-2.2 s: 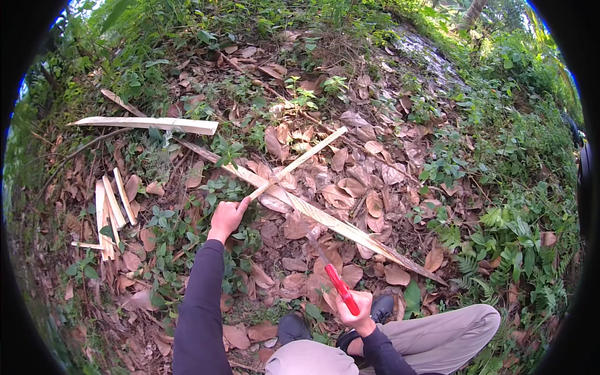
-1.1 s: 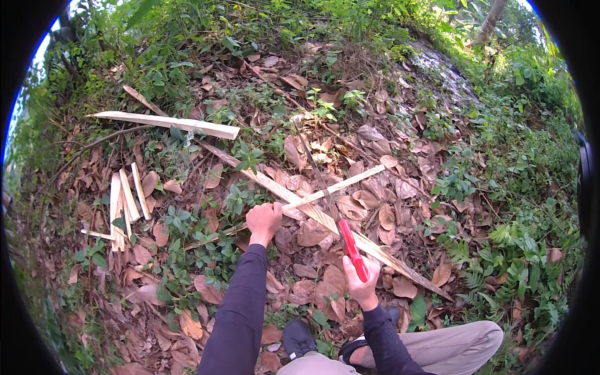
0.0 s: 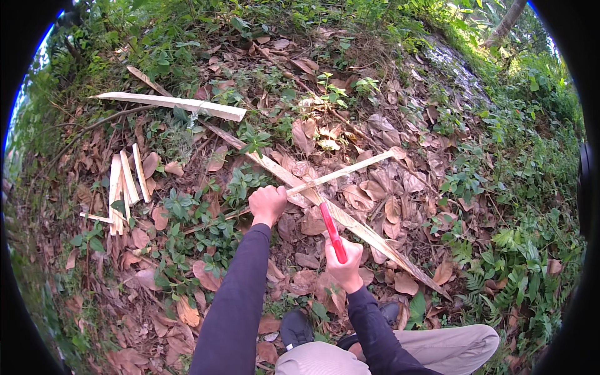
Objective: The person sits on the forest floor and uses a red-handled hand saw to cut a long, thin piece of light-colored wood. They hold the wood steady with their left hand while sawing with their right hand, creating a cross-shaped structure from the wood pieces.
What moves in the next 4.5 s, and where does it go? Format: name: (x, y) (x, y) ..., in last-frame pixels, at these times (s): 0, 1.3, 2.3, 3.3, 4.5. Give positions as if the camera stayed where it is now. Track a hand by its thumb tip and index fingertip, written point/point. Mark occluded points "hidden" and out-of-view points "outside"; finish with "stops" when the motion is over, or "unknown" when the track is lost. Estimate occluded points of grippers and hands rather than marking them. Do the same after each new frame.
red-handled hand saw: (320, 198) (324, 217) (348, 243) (326, 190) (348, 224)
right hand: (329, 245)/(331, 250) (336, 266)/(337, 268) (363, 292)/(367, 300) (344, 235)/(346, 239) (364, 273)/(365, 279)

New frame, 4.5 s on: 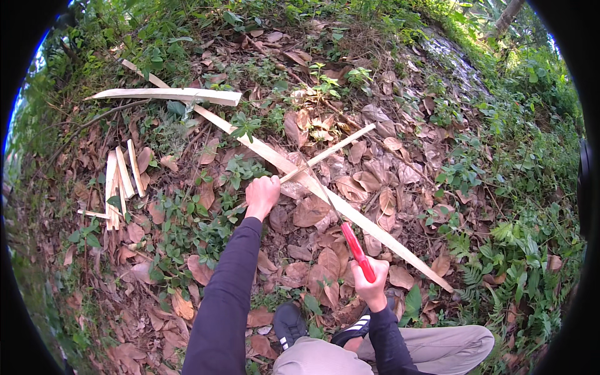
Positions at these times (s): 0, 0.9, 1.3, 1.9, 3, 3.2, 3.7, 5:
red-handled hand saw: (337, 214) (341, 241) (337, 235) (351, 263) (320, 184) (317, 188) (329, 200) (325, 204)
left hand: (273, 176)/(269, 187) (285, 172)/(279, 183) (284, 172)/(281, 182) (278, 168)/(277, 176) (289, 173)/(284, 187) (290, 174)/(284, 187) (287, 173)/(282, 185) (284, 166)/(280, 178)
right hand: (354, 264)/(356, 270) (354, 289)/(361, 300) (349, 289)/(352, 295) (368, 320)/(372, 323) (333, 231)/(336, 237) (331, 232)/(334, 235) (346, 247)/(351, 254) (342, 252)/(344, 257)

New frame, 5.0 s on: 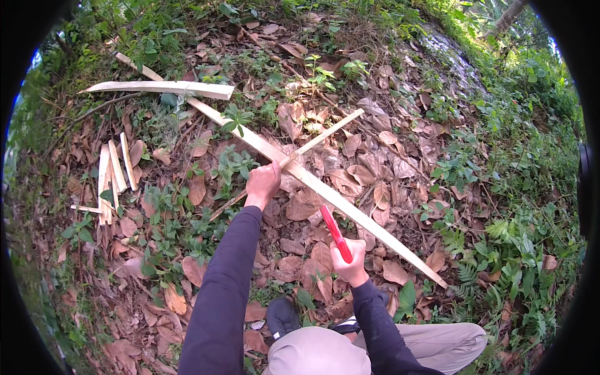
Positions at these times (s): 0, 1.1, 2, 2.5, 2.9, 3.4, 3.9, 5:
red-handled hand saw: (318, 198) (318, 200) (324, 198) (318, 195) (317, 205) (385, 226) (399, 203) (412, 207)
long thin light wooden stick: (280, 166) (271, 165) (273, 164) (271, 160) (266, 159) (276, 161) (290, 165) (268, 178)
left hand: (276, 159)/(273, 171) (268, 160)/(264, 171) (270, 164)/(268, 173) (265, 156)/(263, 169) (261, 154)/(261, 167) (281, 165)/(269, 162) (331, 164)/(319, 157) (298, 178)/(282, 175)
right hand: (334, 247)/(337, 252) (338, 247)/(341, 251) (339, 251)/(339, 255) (337, 247)/(342, 255) (335, 261)/(340, 268) (392, 304)/(394, 310) (396, 302)/(395, 308) (413, 300)/(398, 312)

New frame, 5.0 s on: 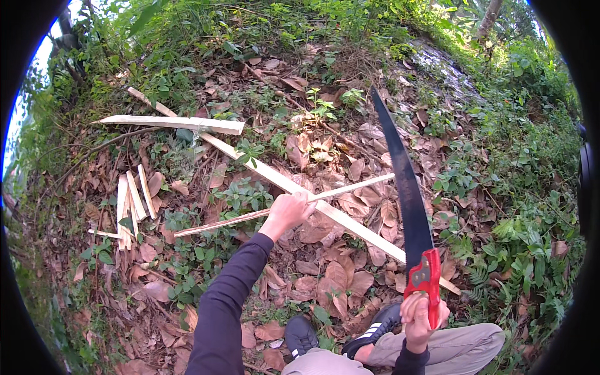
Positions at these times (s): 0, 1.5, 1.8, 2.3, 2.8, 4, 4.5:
red-handled hand saw: (415, 217) (356, 233) (356, 236) (353, 232) (350, 227) (329, 212) (339, 212)
long thin light wooden stick: (287, 204) (303, 215) (304, 214) (305, 212) (306, 212) (293, 200) (268, 205)
left hand: (315, 204)/(300, 202) (315, 211)/(297, 220) (315, 211)/(297, 220) (315, 210)/(296, 221) (317, 211)/(297, 220) (292, 197)/(282, 209) (291, 191)/(276, 207)
right hand: (424, 300)/(411, 314) (362, 278)/(365, 287) (363, 280)/(367, 289) (363, 276)/(367, 284) (362, 271)/(365, 277) (339, 259)/(345, 266) (353, 258)/(358, 270)

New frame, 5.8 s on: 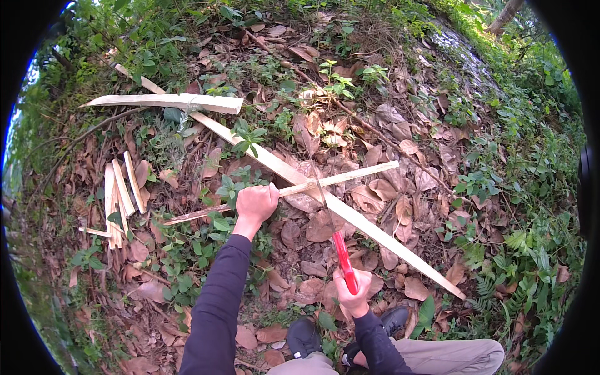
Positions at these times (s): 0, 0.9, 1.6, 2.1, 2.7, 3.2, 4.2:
red-handled hand saw: (332, 223) (328, 235) (341, 262) (362, 272) (402, 286) (439, 297) (461, 269)
long thin light wooden stick: (281, 192) (276, 185) (268, 174) (266, 158) (289, 198) (314, 210) (284, 217)
left hand: (274, 184)/(266, 198) (266, 183)/(262, 197) (257, 172)/(255, 186) (251, 156)/(248, 172) (299, 186)/(285, 198) (318, 211)/(305, 209) (295, 213)/(285, 210)
right hand: (337, 274)/(341, 280) (335, 285)/(338, 291) (355, 313)/(359, 318) (377, 337)/(382, 337) (427, 355)/(427, 363) (469, 374)/(473, 370) (486, 341)/(481, 335)

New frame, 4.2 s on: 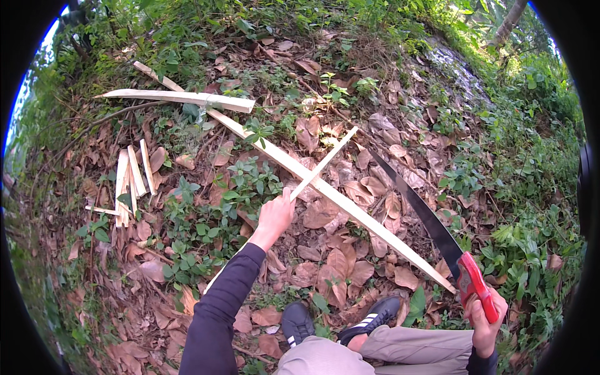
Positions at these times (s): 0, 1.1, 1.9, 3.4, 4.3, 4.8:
red-handled hand saw: (442, 236) (431, 66) (299, 32) (321, 143) (303, 157) (312, 157)
long thin light wooden stick: (285, 203) (266, 172) (271, 202) (270, 187) (253, 189) (259, 185)
left hand: (295, 200)/(286, 198) (260, 173)/(251, 183) (265, 216)/(253, 219) (276, 183)/(268, 192) (253, 182)/(249, 193) (263, 173)/(259, 184)
right hand: (475, 302)/(471, 302) (482, 85)/(487, 94) (343, 29)/(334, 35) (365, 153)/(365, 154) (345, 180)/(352, 171) (348, 170)/(356, 171)

